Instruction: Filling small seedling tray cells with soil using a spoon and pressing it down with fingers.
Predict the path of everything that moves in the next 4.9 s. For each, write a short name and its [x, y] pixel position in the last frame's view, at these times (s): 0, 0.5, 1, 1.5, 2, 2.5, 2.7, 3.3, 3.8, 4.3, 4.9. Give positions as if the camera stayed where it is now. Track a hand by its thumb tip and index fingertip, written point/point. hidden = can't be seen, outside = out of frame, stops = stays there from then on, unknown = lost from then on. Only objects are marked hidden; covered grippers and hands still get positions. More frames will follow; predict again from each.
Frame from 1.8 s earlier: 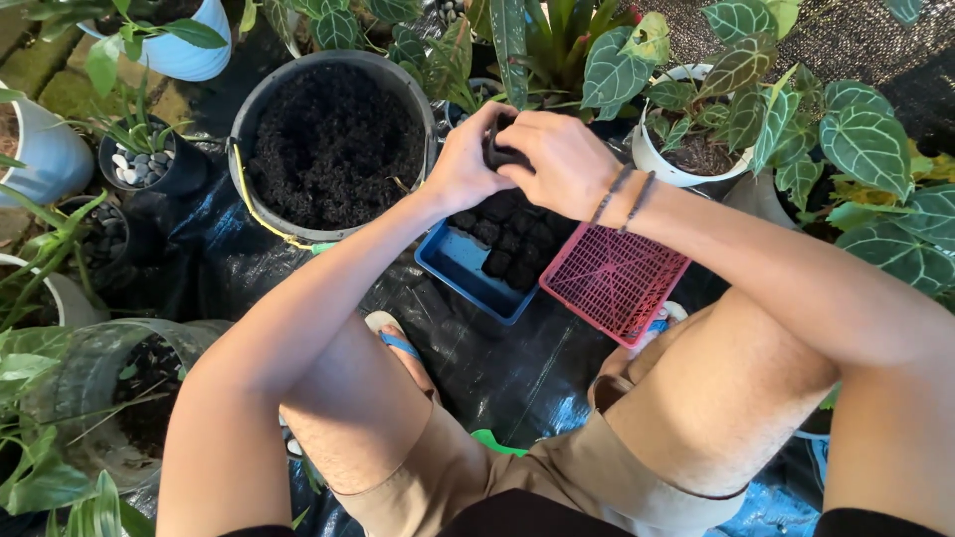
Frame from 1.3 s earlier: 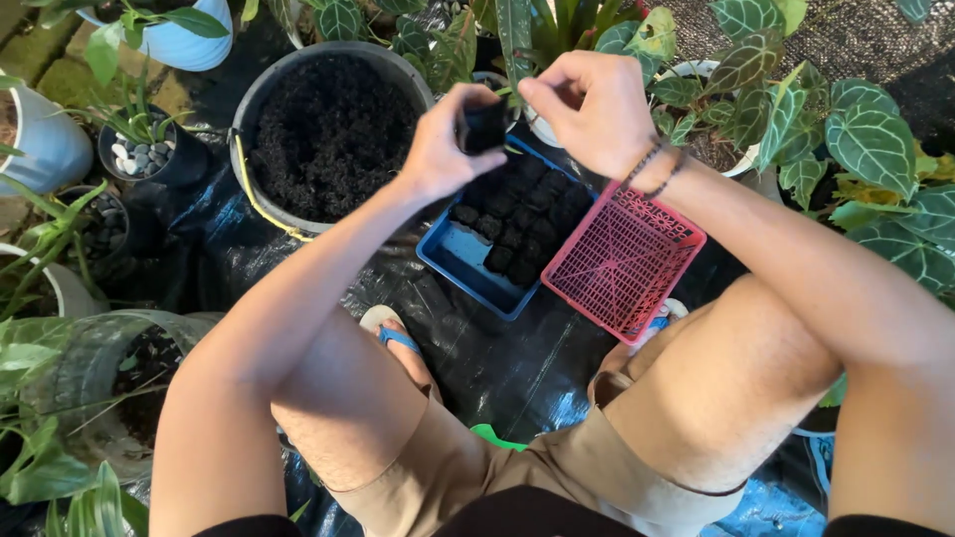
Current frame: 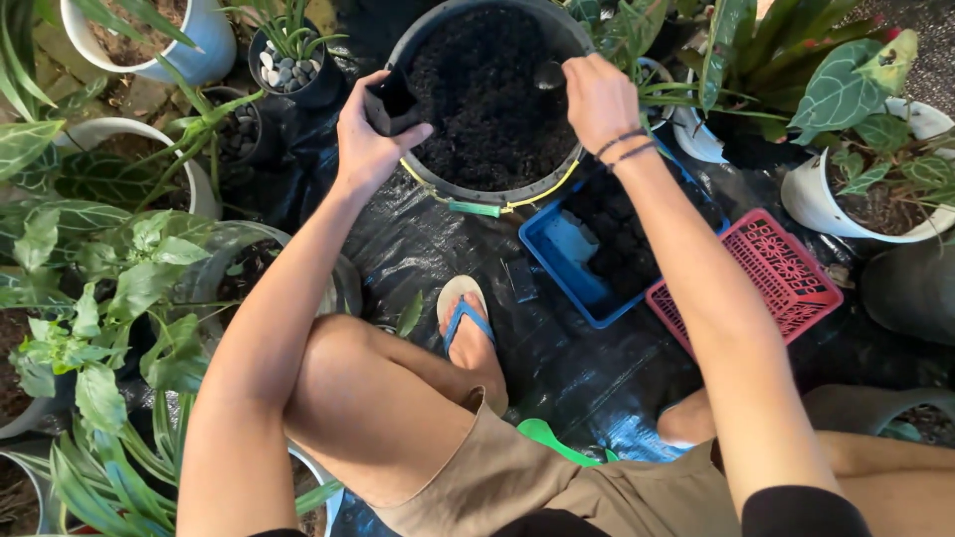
small black seedling bag: [392, 104] [405, 109] [423, 111] [468, 105] [499, 108] [506, 108] [503, 106] [505, 117] [508, 118] [521, 134] [516, 122]
metal spoon with gold handle: [564, 75] [532, 116] [557, 107] [588, 83] [574, 88] [533, 105] [550, 87] [545, 101] [545, 110] [563, 111] [562, 116]
left hand: [423, 133]/[390, 79] [424, 134]/[405, 87] [437, 139]/[424, 84] [476, 141]/[477, 85] [504, 146]/[506, 84] [514, 139]/[496, 80] [508, 139]/[497, 87] [513, 154]/[515, 90] [513, 157]/[521, 81] [517, 177]/[530, 118] [520, 167]/[529, 101]
right hand: [567, 76]/[565, 74] [544, 109]/[536, 113] [590, 80]/[574, 95] [641, 44]/[619, 63] [617, 51]/[598, 70] [554, 124]/[543, 108] [581, 117]/[565, 99] [573, 124]/[563, 110] [573, 122]/[562, 108] [595, 109]/[580, 102] [593, 123]/[583, 111]

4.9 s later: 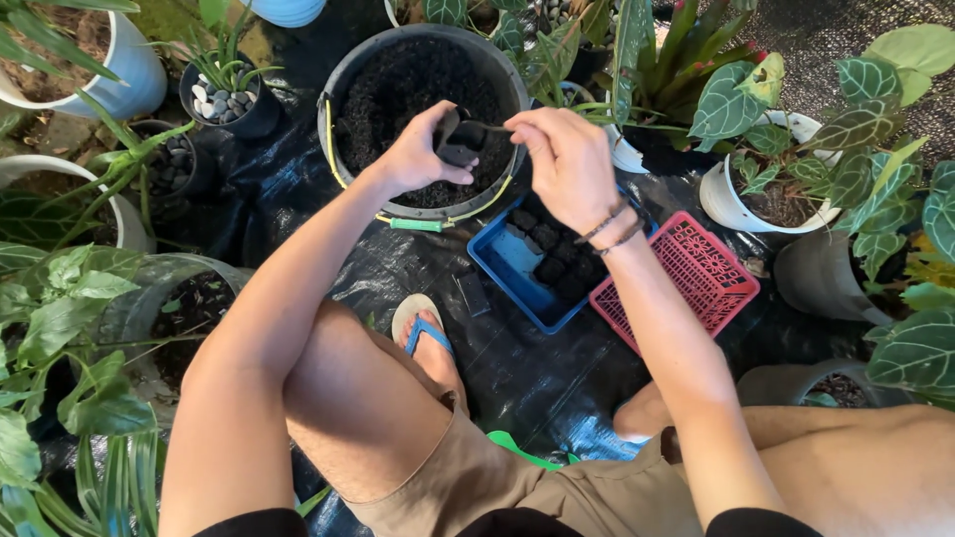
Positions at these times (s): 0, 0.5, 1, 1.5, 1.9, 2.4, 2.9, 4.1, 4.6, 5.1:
small black seedling bag: [458, 140] [411, 125] [391, 133] [384, 133] [397, 139] [436, 136] [463, 129] [463, 135] [465, 136] [474, 148]
metal spoon with gold handle: [494, 127] [514, 87] [485, 138] [470, 153] [506, 127] [517, 113] [494, 115] [508, 131] [514, 119] [509, 133]
left hand: [466, 180]/[469, 120] [426, 160]/[409, 106] [407, 168]/[382, 111] [399, 168]/[375, 117] [406, 176]/[386, 119] [441, 175]/[430, 116] [474, 170]/[465, 111] [476, 163]/[472, 100] [483, 167]/[473, 125] [485, 184]/[481, 140]
right hand: [521, 132]/[512, 122] [562, 86]/[547, 83] [493, 135]/[494, 134] [492, 139]/[483, 147] [539, 103]/[526, 117] [558, 82]/[542, 98] [518, 121]/[506, 113] [539, 138]/[527, 128] [547, 124]/[530, 122] [538, 134]/[523, 133]

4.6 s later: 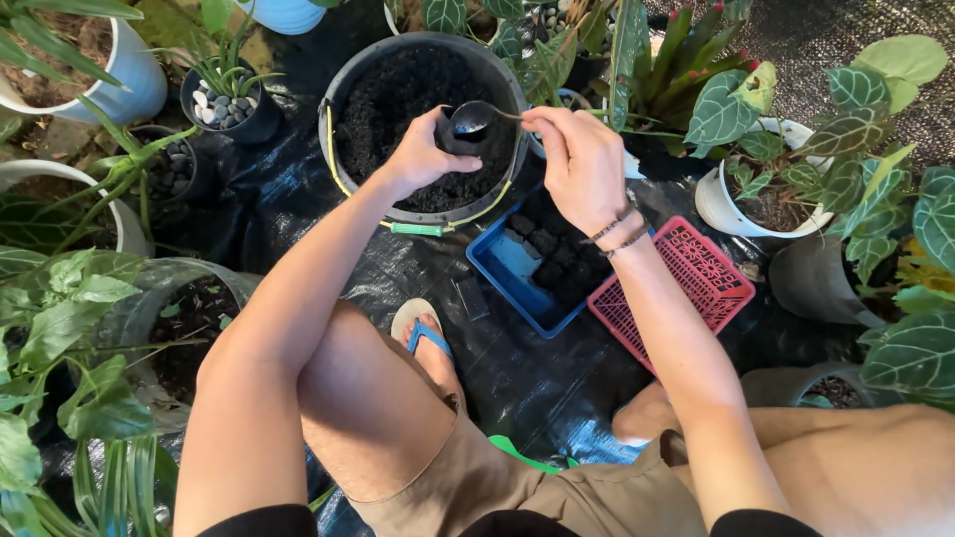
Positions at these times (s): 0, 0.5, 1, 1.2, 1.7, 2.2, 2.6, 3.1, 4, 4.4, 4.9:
small black seedling bag: [460, 136] [469, 147] [401, 112] [389, 119] [382, 119] [396, 119] [406, 128] [442, 137] [455, 132] stops
metal spoon with gold handle: [509, 116] [504, 130] [526, 114] [512, 133] [478, 140] [466, 149] [503, 133] [517, 108] [479, 112] [496, 113] [504, 116]
left hand: [477, 167]/[467, 125] [479, 183]/[475, 139] [427, 140]/[397, 102] [415, 146]/[385, 110] [405, 134]/[372, 102] [413, 137]/[387, 102] [421, 154]/[397, 112] [447, 170]/[434, 125] [471, 161]/[456, 131] [473, 159]/[458, 119] [478, 157]/[462, 130]
right hand: [541, 121]/[525, 119] [532, 131]/[517, 130] [551, 113]/[544, 107] [520, 128]/[523, 123] [487, 130]/[486, 136] [483, 137]/[473, 146] [532, 115]/[519, 129] [556, 84]/[542, 97] [500, 120]/[489, 113] [527, 119]/[511, 114] [533, 133]/[518, 126]

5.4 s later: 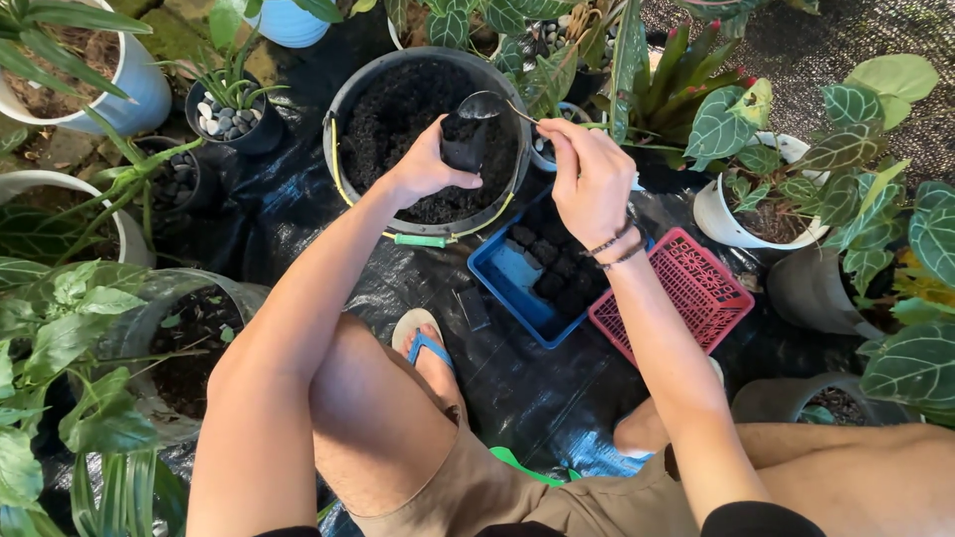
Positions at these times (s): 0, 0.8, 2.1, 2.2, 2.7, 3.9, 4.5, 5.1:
small black seedling bag: [463, 143] [467, 154] [471, 150] [472, 148] [403, 106] [412, 139] [420, 149] [457, 141]
metal spoon with gold handle: [521, 113] [512, 139] [538, 120] [537, 115] [533, 107] [483, 148] [513, 130] [506, 112]
left hand: [485, 186]/[474, 133] [482, 192]/[477, 137] [487, 178]/[477, 131] [491, 176]/[481, 130] [434, 129]/[387, 86] [428, 171]/[402, 122] [431, 186]/[422, 131] [467, 176]/[461, 128]
right hand: [554, 130]/[537, 124] [553, 137]/[534, 139] [581, 123]/[559, 126] [585, 122]/[560, 124] [565, 111]/[557, 110] [495, 139]/[493, 144] [549, 110]/[536, 122] [547, 101]/[531, 105]

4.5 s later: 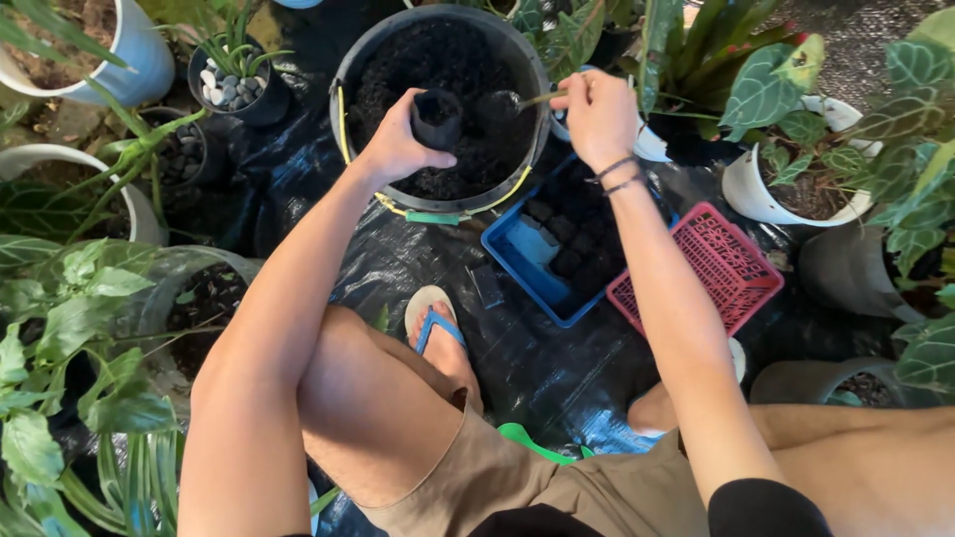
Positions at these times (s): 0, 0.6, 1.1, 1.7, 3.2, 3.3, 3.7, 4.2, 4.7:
small black seedling bag: [436, 121] [475, 113] [469, 109] [470, 116] [484, 130] [483, 133] [484, 134] [481, 142] [471, 136]
metal spoon with gold handle: [536, 100] [531, 81] [536, 79] [539, 95] [565, 94] [548, 115] [558, 105] [537, 122] [529, 116]
left hand: [447, 161]/[438, 101] [486, 151]/[480, 98] [481, 149]/[480, 94] [480, 159]/[482, 95] [488, 166]/[494, 122] [491, 168]/[493, 120] [485, 179]/[500, 119] [484, 188]/[492, 124] [476, 172]/[478, 119]
right hand: [576, 77]/[562, 91] [577, 68]/[558, 72] [576, 116]/[566, 95] [590, 101]/[576, 102] [626, 82]/[604, 84] [604, 93]/[583, 97] [614, 89]/[594, 92] [589, 98]/[571, 106] [582, 96]/[565, 99]

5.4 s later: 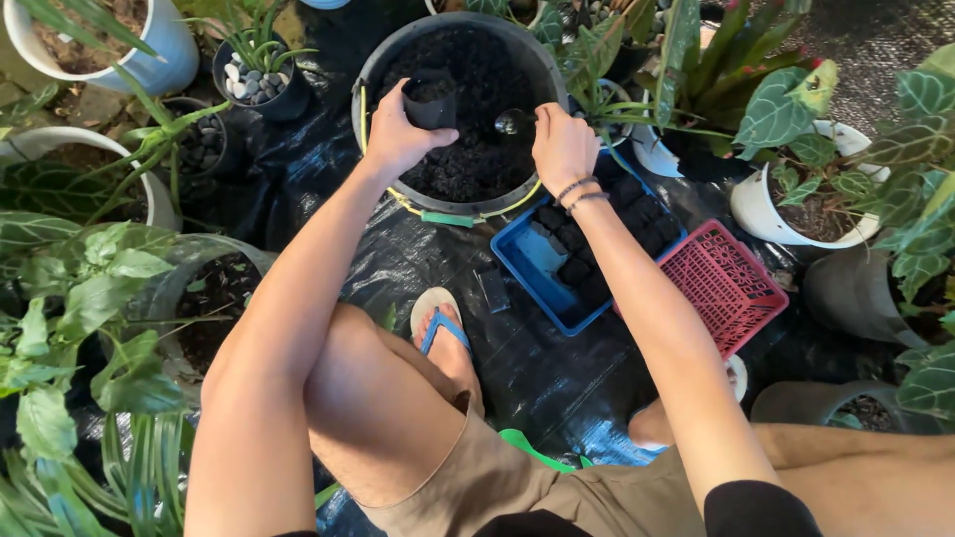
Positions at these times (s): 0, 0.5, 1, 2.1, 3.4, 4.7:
small black seedling bag: [430, 101] [417, 107] [421, 110] [493, 102] [499, 126] [509, 133]
metal spoon with gold handle: [531, 119] [507, 126] [506, 129] [545, 98] [581, 114] [576, 120]
left hand: [448, 138]/[430, 86] [436, 136]/[414, 90] [438, 142]/[415, 94] [504, 142]/[500, 87] [514, 168]/[511, 107] [508, 172]/[520, 112]
right hand: [540, 118]/[541, 113] [514, 120]/[514, 119] [536, 115]/[523, 124] [572, 130]/[567, 107] [648, 105]/[616, 113] [633, 111]/[612, 114]

